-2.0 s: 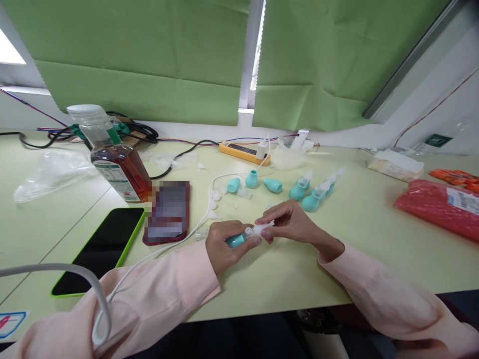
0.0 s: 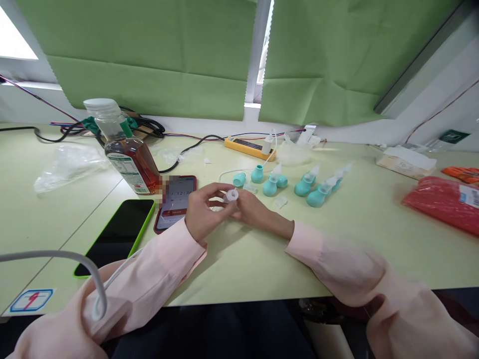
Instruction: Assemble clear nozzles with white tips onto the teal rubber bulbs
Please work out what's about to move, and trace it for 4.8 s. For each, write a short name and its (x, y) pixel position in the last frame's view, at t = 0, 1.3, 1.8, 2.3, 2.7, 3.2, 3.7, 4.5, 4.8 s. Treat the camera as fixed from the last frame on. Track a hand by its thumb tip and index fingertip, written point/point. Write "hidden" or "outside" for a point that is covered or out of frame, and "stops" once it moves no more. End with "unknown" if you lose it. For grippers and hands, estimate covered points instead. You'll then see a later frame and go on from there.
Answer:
teal rubber bulb: (239, 179) (239, 179) (239, 179) (239, 179) (239, 179) (237, 179) (262, 199) (267, 222) (265, 224)
clear plastic nozzle: (231, 196) (241, 223) (240, 220) (248, 221) (247, 219) (241, 211) (242, 216) (243, 221) (242, 220)
clear plastic nozzle: (281, 202) (282, 203) (275, 199) (274, 199) (267, 197) (257, 195) (248, 193) stops
left hand: (235, 202)/(236, 190) (247, 227)/(251, 217) (243, 223)/(244, 215) (251, 220)/(251, 209) (249, 220)/(249, 209) (246, 216)/(242, 206) (248, 218)/(245, 204) (246, 219)/(242, 213) (244, 213)/(240, 211)
right hand: (223, 211)/(225, 210) (284, 208)/(276, 202) (273, 208)/(268, 199) (271, 202)/(273, 196) (264, 212)/(262, 205) (240, 185)/(235, 182) (273, 204)/(270, 190) (271, 235)/(268, 220) (267, 237)/(267, 222)

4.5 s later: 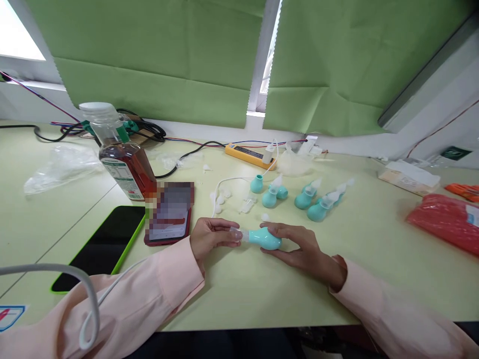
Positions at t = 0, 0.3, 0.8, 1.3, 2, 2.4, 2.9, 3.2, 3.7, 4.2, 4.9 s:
teal rubber bulb: (266, 238) (263, 241) (262, 239) (261, 243) (223, 246) (227, 260) (232, 254) (234, 256) (233, 256) (231, 254) (299, 208)
clear plastic nozzle: (240, 235) (239, 235) (239, 233) (238, 233) (236, 223) (246, 244) (250, 250) (250, 253) (248, 254) (246, 253) (305, 198)
white cone tip: (266, 217) (266, 217) (266, 217) (266, 217) (267, 216) (268, 233) (264, 245) (263, 251) (261, 254) (259, 252) (310, 190)
left hand: (243, 234)/(240, 226) (241, 227)/(238, 223) (242, 229)/(239, 223) (243, 228)/(241, 222) (235, 225)/(238, 226) (239, 244)/(240, 250) (259, 257)/(253, 262) (259, 262)/(253, 263) (258, 263)/(254, 266) (257, 261)/(258, 262) (221, 218)/(229, 217)
right hand: (270, 252)/(267, 235) (266, 254)/(265, 238) (259, 252)/(270, 236) (263, 231)/(259, 245) (267, 223)/(267, 214) (267, 241)/(260, 228) (267, 254)/(254, 241) (269, 262)/(254, 248) (264, 263)/(249, 252) (261, 261)/(249, 247) (312, 188)/(310, 193)

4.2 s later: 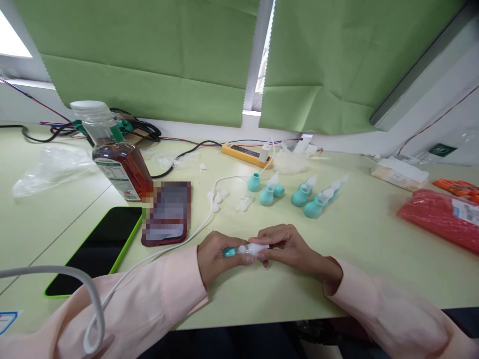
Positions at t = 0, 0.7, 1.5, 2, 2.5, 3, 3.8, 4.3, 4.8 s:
teal rubber bulb: (229, 252) (295, 205) stops
clear plastic nozzle: (244, 250) (301, 195) stops
white cone tip: (257, 249) (305, 187) stops
clear plastic nozzle: (243, 204) (243, 204) (243, 204) (246, 209) (254, 226) (250, 232) (252, 234) (250, 236) (248, 239)
left hand: (254, 258)/(255, 259) (218, 217)/(227, 216) (212, 217)/(226, 202) (223, 224)/(223, 222) (215, 232)/(217, 236) (231, 243)/(233, 244) (243, 241)/(240, 235) (246, 244)/(249, 236) (246, 243)/(245, 240)
right hand: (259, 258)/(246, 245) (307, 186)/(306, 190) (259, 213)/(243, 205) (249, 211)/(245, 209) (257, 220)/(251, 216) (252, 227)/(243, 226) (250, 231)/(249, 230) (249, 234)/(247, 233) (249, 237)/(248, 237)

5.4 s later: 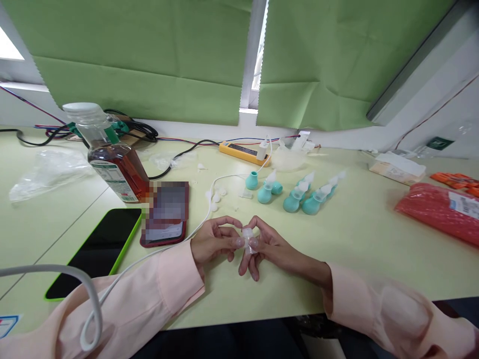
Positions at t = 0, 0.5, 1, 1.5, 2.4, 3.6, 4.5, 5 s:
teal rubber bulb: (251, 181) (251, 181) (250, 181) (247, 184) (252, 230) (263, 248) stops
clear plastic nozzle: (248, 240) (242, 232) (239, 233) (237, 232) (235, 230) (238, 246) (239, 250) (240, 252)
left hand: (245, 243)/(243, 230) (243, 228)/(244, 241) (244, 235)/(244, 227) (244, 240)/(243, 226) (243, 239)/(239, 226) (247, 256)/(244, 246) (248, 260)/(245, 249) (247, 259)/(248, 252)
right hand: (249, 239)/(250, 239) (254, 221)/(249, 211) (255, 182)/(257, 178) (246, 181)/(248, 179) (246, 239)/(243, 229) (251, 254)/(252, 244) (252, 273)/(255, 248) (252, 273)/(254, 249)

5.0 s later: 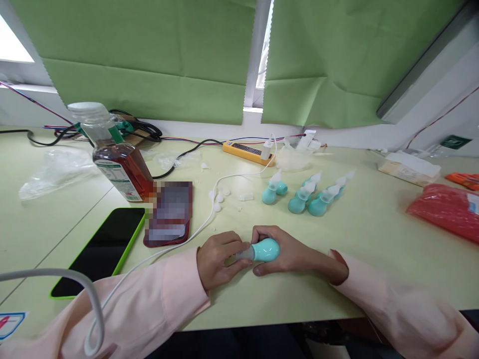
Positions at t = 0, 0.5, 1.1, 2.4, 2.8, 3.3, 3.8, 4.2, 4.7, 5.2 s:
teal rubber bulb: (266, 249) (265, 249) (266, 251) (276, 239) (270, 241) (267, 244) (266, 247) (265, 253) (256, 265) (258, 232)
clear plastic nozzle: (244, 254) (244, 255) (241, 254) (252, 232) (249, 234) (247, 238) (247, 244) (246, 251) (250, 247) (264, 227)
white cone tip: (217, 206) (217, 206) (217, 206) (236, 230) (237, 233) (235, 237) (233, 242) (233, 248) (246, 231) (273, 220)
left hand: (251, 261)/(252, 254) (250, 261)/(255, 253) (244, 254)/(250, 227) (240, 234)/(239, 222) (242, 238)/(242, 228) (241, 243)/(241, 234) (238, 253)/(239, 240) (239, 261)/(242, 245) (252, 229)/(260, 237) (261, 231)/(263, 203)
right hand: (256, 276)/(258, 251) (255, 275)/(259, 253) (253, 274)/(256, 254) (258, 244)/(256, 229) (257, 243)/(254, 232) (254, 249)/(250, 237) (252, 256)/(250, 248) (251, 264)/(249, 254) (248, 261)/(244, 250) (265, 232)/(263, 224)

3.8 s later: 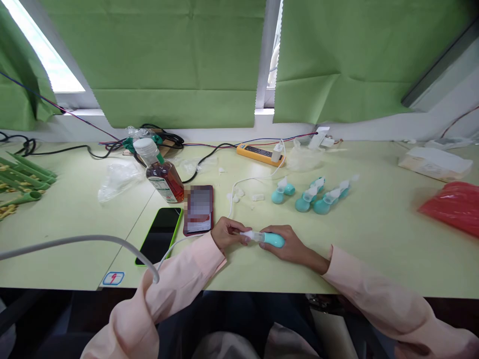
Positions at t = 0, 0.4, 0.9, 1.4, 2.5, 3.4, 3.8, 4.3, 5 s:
teal rubber bulb: (273, 239) (273, 244) (265, 252) (266, 228) (286, 209) stops
clear plastic nozzle: (258, 236) (258, 241) (260, 239) (272, 224) (290, 203) stops
white cone tip: (248, 234) (248, 239) (257, 228) (279, 219) (295, 198) stops
clear plastic nozzle: (257, 196) (257, 196) (257, 196) (257, 196) hidden (258, 222) (258, 225) (260, 224) (261, 222)
left hand: (251, 243)/(252, 233) (252, 249)/(255, 237) (261, 226)/(267, 232) (268, 228)/(271, 206) (238, 208)/(241, 206) (241, 217)/(242, 218) (230, 231)/(235, 229) (234, 226)/(238, 229) (257, 228)/(258, 222)
right hand: (262, 246)/(261, 240) (261, 251)/(260, 244) (259, 249)/(256, 241) (272, 228)/(271, 222) (258, 218)/(244, 211) (262, 218)/(257, 213) (262, 227)/(256, 220) (262, 225)/(258, 220) (264, 226)/(261, 218)

